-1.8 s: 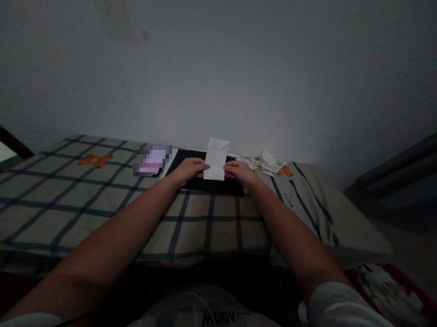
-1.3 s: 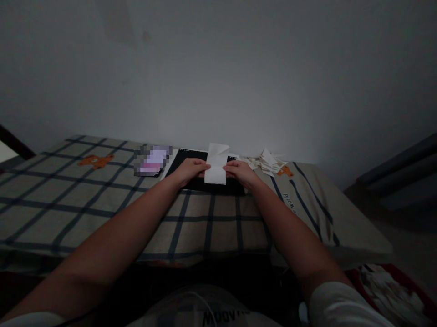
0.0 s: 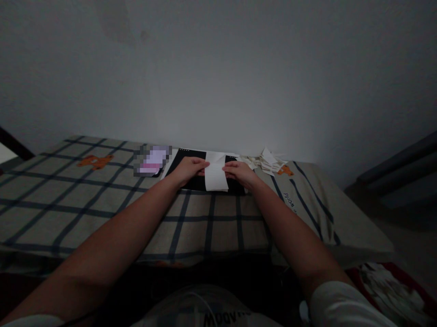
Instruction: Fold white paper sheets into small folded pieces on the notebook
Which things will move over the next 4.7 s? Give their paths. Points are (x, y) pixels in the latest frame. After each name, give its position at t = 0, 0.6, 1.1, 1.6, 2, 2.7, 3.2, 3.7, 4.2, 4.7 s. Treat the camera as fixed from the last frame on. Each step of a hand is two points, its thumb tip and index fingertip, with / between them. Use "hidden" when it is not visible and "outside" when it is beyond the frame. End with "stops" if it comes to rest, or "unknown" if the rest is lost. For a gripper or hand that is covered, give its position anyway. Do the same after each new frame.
left hand: (211, 164)/(210, 166) (213, 165)/(211, 166) (211, 164)/(208, 164) (208, 159)/(205, 163) (216, 180)/(218, 174) (215, 187)/(216, 169) (212, 178)/(215, 170) (213, 185)/(215, 169) (210, 171)/(213, 168) (212, 177)/(209, 163)
right hand: (221, 169)/(223, 168) (221, 168)/(223, 168) (221, 171)/(222, 170) (221, 170)/(222, 169) (224, 169)/(224, 168) (219, 179)/(214, 169) stops

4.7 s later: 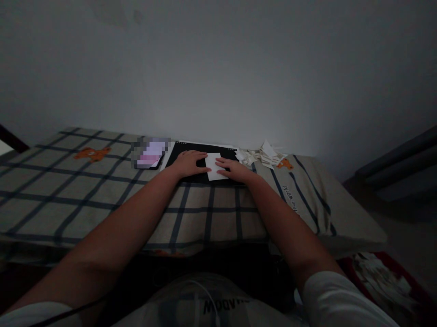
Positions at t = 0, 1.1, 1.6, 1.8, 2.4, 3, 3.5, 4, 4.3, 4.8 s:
white paper sheet: (214, 166) (214, 167) (214, 167) (214, 167) (214, 167) (212, 163) (219, 158) (213, 165) (211, 169) (210, 169)
left hand: (211, 170)/(209, 156) (210, 172)/(209, 157) (211, 183)/(210, 154) (211, 180)/(210, 154) (211, 182)/(209, 154) (206, 165)/(203, 160) (207, 159)/(208, 158) (205, 160)/(206, 154) stops
right hand: (217, 173)/(213, 164) (218, 172)/(213, 163) (218, 173)/(213, 163) (218, 173)/(213, 163) (217, 175)/(213, 163) (218, 177)/(215, 173) (229, 154)/(228, 156) (227, 164)/(225, 156) (218, 174)/(216, 166) (218, 180)/(214, 172)

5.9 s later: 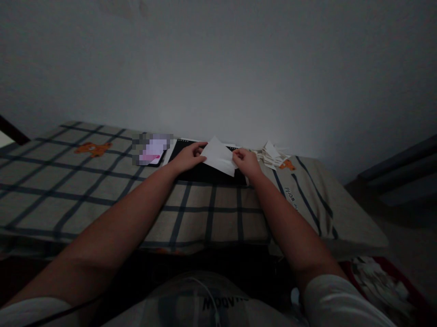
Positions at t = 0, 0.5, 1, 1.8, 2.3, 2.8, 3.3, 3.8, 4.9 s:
white paper sheet: (218, 157) (216, 158) (217, 159) (220, 158) (215, 164) (216, 169) (216, 168) (215, 170) (212, 169)
left hand: (207, 159)/(208, 145) (199, 152)/(198, 140) (199, 156)/(200, 141) (206, 159)/(204, 145) (209, 170)/(214, 163) (209, 161)/(209, 164) (208, 159)/(208, 156) (217, 166)/(211, 162) (214, 175)/(217, 160)
right hand: (234, 156)/(231, 156) (233, 161)/(233, 162) (234, 164)/(234, 165) (234, 153)/(230, 153) (223, 170)/(220, 170) (222, 166)/(221, 169) (224, 165)/(223, 168) (221, 168)/(222, 171) (221, 170)/(217, 163)

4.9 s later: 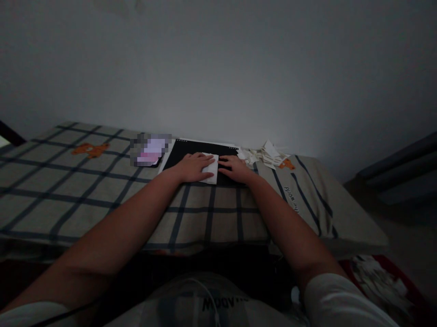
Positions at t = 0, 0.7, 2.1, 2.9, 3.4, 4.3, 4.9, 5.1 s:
left hand: (213, 175)/(216, 160) (213, 175)/(219, 161) (215, 177)/(219, 163) (216, 177)/(218, 160) (216, 177)/(218, 160) (213, 166)/(217, 161) (212, 169)/(216, 161) (212, 172)/(216, 160)

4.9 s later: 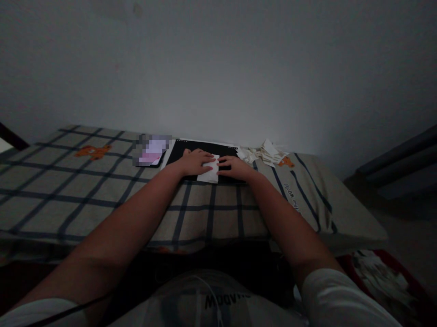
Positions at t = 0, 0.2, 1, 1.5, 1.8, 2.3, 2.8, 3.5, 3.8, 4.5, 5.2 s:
left hand: (212, 168)/(216, 160) (212, 172)/(216, 159) (216, 176)/(216, 159) (216, 176)/(215, 159) (216, 175)/(215, 160) (212, 161)/(212, 158) (210, 154)/(211, 155) (211, 166)/(213, 157) (212, 165)/(214, 161) (211, 172)/(214, 162) (213, 180)/(216, 162)

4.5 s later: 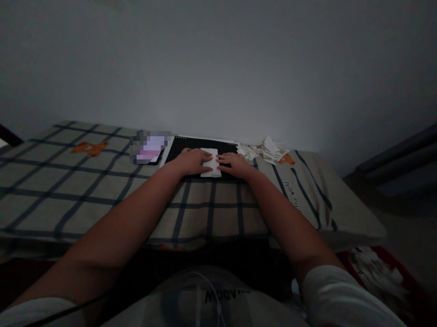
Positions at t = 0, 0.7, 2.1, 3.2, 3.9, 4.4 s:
white paper sheet: (210, 163) (210, 163) (209, 165) (219, 159) (209, 159) (211, 163)
left hand: (211, 169)/(214, 159) (213, 177)/(215, 159) (212, 169)/(211, 153) (217, 154)/(217, 160) (209, 155)/(210, 154) (218, 165)/(220, 160)
right hand: (218, 168)/(214, 162) (218, 169)/(214, 162) (218, 170)/(212, 163) (218, 156)/(211, 155) (220, 163)/(216, 163) (219, 163)/(218, 164)

